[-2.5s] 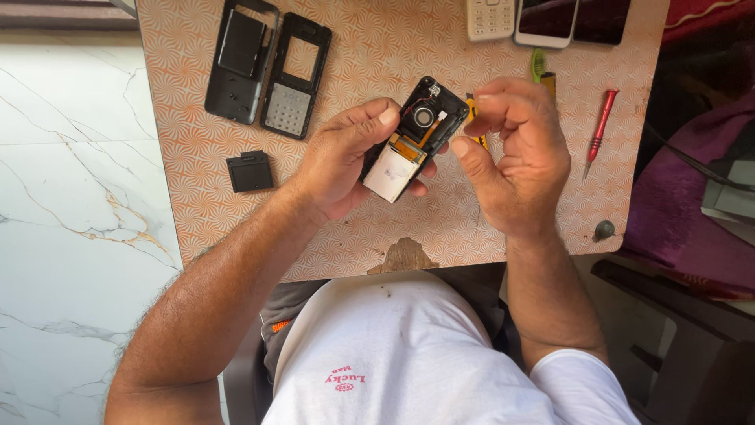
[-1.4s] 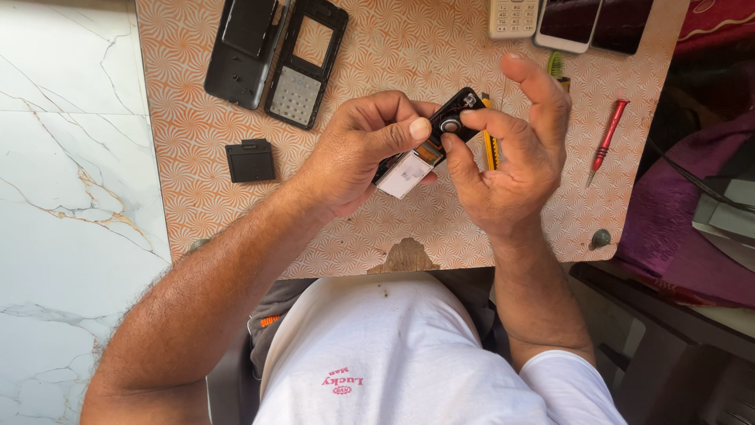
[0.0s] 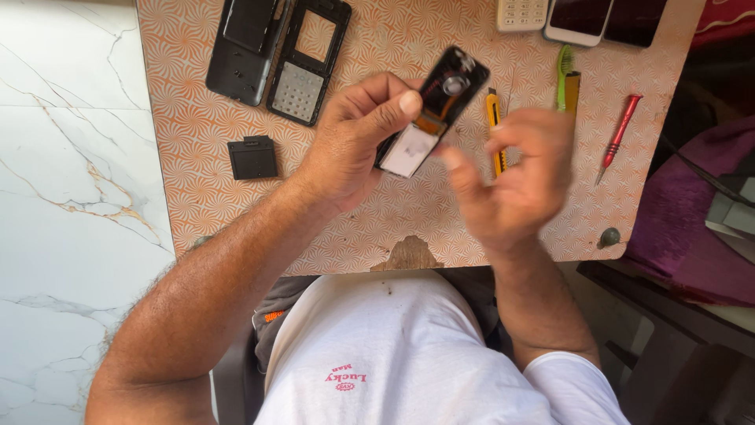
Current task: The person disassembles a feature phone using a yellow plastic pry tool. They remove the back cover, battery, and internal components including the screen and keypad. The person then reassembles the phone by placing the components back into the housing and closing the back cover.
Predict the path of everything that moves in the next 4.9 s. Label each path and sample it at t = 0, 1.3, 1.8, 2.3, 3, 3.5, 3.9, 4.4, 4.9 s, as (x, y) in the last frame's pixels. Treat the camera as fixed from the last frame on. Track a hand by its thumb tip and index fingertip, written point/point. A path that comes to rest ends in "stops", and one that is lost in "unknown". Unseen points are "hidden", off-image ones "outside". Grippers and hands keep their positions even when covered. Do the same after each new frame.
black phone inner frame: (439, 100) (421, 86) (392, 71) (384, 62) (410, 83) (416, 89) (420, 95) (427, 86) (427, 91)
phone circuit board with screen and speaker: (413, 144) (453, 119) (462, 117) (441, 101) (445, 94) stops
left hand: (409, 95)/(415, 107) (389, 72)/(396, 82) (360, 67)/(369, 67) (357, 70)/(368, 62) (379, 94)/(414, 62) (381, 97)/(430, 54) (379, 104)/(433, 55) (383, 108)/(437, 63) (388, 93)/(438, 69)
right hand: (443, 152)/(492, 133) (460, 125)/(468, 102) (470, 124)/(474, 94) (445, 107)/(472, 53) (484, 88)/(494, 81) (425, 183)/(457, 109) (410, 180)/(453, 108) (415, 173)/(451, 118) (410, 176)/(448, 120)

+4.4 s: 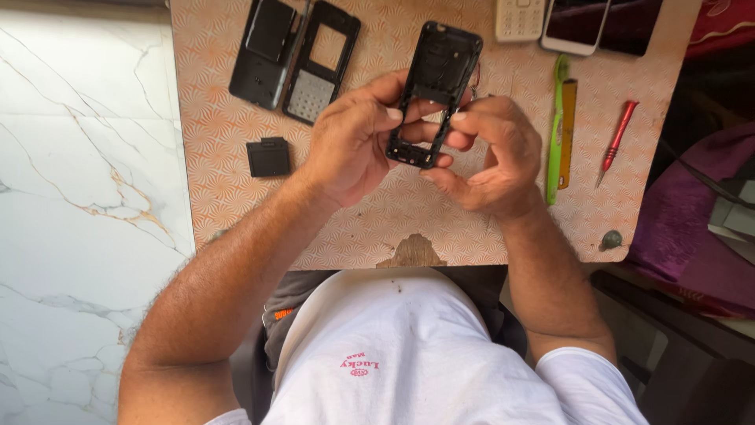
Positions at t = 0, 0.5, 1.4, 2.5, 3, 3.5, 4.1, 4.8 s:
black phone inner frame: (434, 94) (434, 99) (421, 64) (419, 85) (434, 106) (396, 56) (399, 34) (399, 34)
yellow utility knife: (491, 142) (491, 142) (491, 142) (491, 142) (491, 142) (491, 142) (508, 129) (578, 114)
left hand: (394, 115)/(443, 75) (398, 101)/(444, 80) (426, 123)/(409, 90) (426, 124)/(391, 46) (427, 112)/(398, 88) (429, 116)/(400, 81) (409, 111)/(405, 93) (380, 94)/(379, 83)
right hand: (423, 176)/(457, 124) (418, 179)/(454, 126) (441, 130)/(439, 115) (428, 138)/(439, 137) (444, 108)/(479, 62) (405, 68)/(424, 61) (499, 158)/(520, 121) (491, 136)/(516, 113)

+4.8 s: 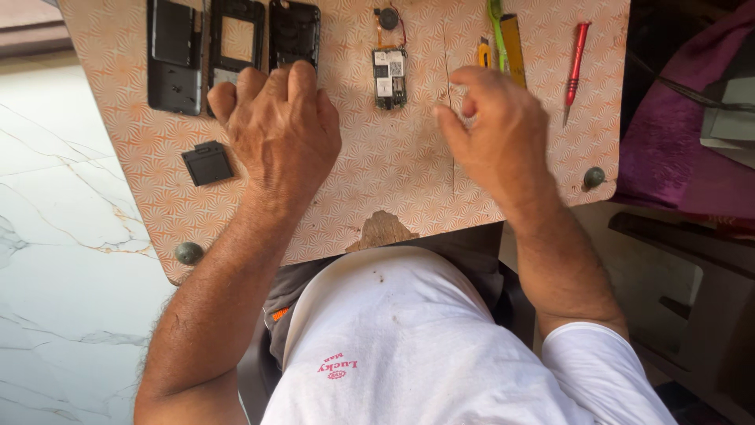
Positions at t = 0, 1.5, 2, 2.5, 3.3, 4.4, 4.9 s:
phone circuit board with screen and speaker: (389, 77) (389, 77) (389, 77) (389, 77) (389, 77) (400, 94) (429, 92)
left hand: (312, 94)/(305, 84) (324, 74)/(313, 63) (345, 82)/(337, 77) (340, 79)/(326, 62) (335, 77)/(324, 57) (331, 83)/(318, 62) (321, 86)/(312, 76)

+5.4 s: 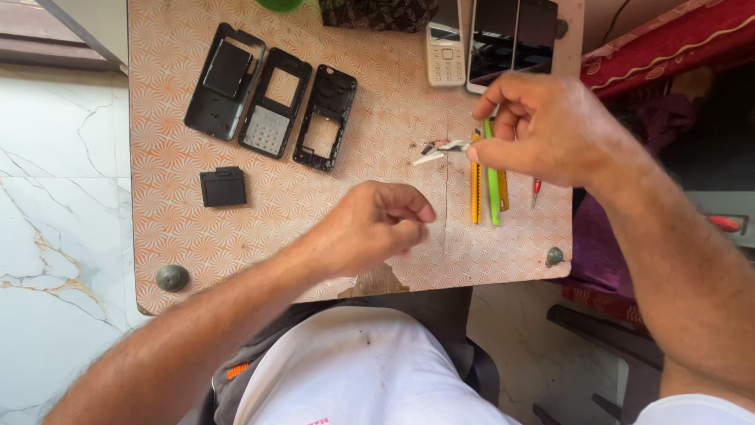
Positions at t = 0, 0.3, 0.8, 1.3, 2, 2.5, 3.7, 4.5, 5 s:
phone circuit board with screen and speaker: (446, 149) (442, 150) (426, 178) (415, 169) (420, 150) (416, 148) (407, 155) (333, 140) (138, 164)
left hand: (418, 228)/(428, 221) (433, 176)/(460, 182) (421, 172)/(426, 161) (411, 166)/(418, 142) (395, 170)/(425, 122) (391, 162)/(418, 115) (395, 158)/(412, 127) (321, 137)/(334, 87) (91, 156)/(121, 106)
right hand: (478, 155)/(486, 120) (464, 160)/(475, 122) (440, 230)/(475, 170) (470, 137)/(433, 110) (478, 120)/(413, 96) (489, 130)/(419, 95) (471, 144)/(416, 93) (351, 219)/(352, 207) (200, 260)/(183, 217)

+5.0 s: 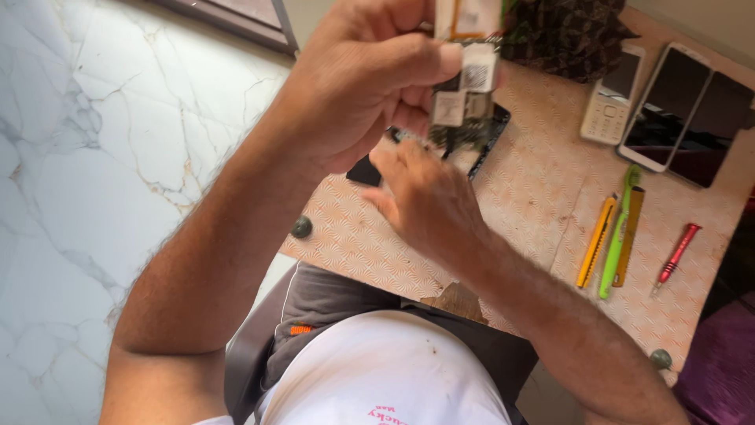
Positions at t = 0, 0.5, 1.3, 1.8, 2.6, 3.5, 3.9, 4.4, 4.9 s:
phone circuit board with screen and speaker: (465, 77) (442, 74) (388, 63) (444, 104) (558, 181) (599, 167) (594, 173) (588, 177) (582, 170)
flat black phone battery: (426, 77) (426, 77) (426, 77) (503, 82) (590, 168) (603, 161) (657, 163) (618, 182) (584, 172)
left hand: (448, 59)/(471, 39) (431, 57)/(454, 28) (376, 50)/(395, 18) (434, 89)/(456, 67) (551, 159)/(573, 161) (601, 141)/(610, 148) (592, 152)/(599, 161) (589, 154)/(594, 165) (585, 147)/(591, 157)
right hand: (366, 202)/(378, 160) (512, 178)/(516, 163) (419, 95)/(447, 56) (506, 82)/(516, 56) (632, 158)/(628, 133) (647, 149)/(644, 135) (697, 153)/(690, 138) (658, 167)/(662, 153) (613, 164)/(625, 147)

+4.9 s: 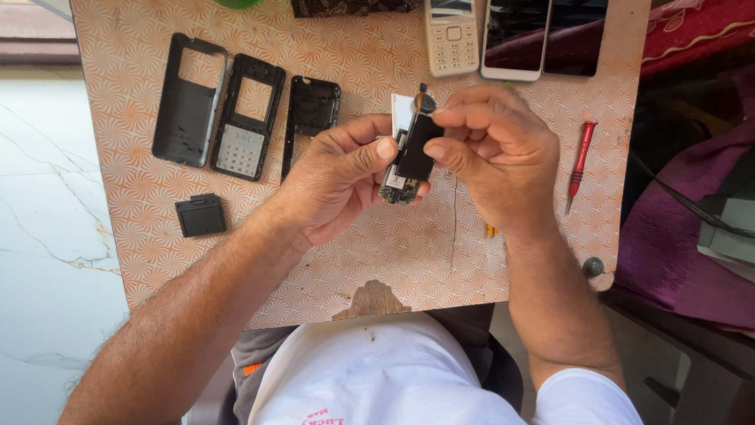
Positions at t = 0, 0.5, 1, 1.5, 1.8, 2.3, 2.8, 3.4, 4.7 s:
flat black phone battery: (419, 148) (420, 143) (418, 149) (409, 159) (407, 159) stops
left hand: (389, 143)/(417, 131) (386, 143)/(412, 127) (384, 148)/(414, 128) (382, 147)/(418, 136) (380, 147)/(416, 138) (379, 148)/(416, 138) (380, 150)/(418, 138) (379, 148)/(414, 134) (367, 136)/(399, 128)
right hand: (433, 146)/(440, 121) (424, 199)/(424, 150) (420, 191)/(433, 144) (421, 190)/(422, 157) (417, 194)/(419, 160) (414, 196)/(416, 163) (416, 195)/(416, 166) (411, 212)/(415, 162) (418, 197)/(444, 121)

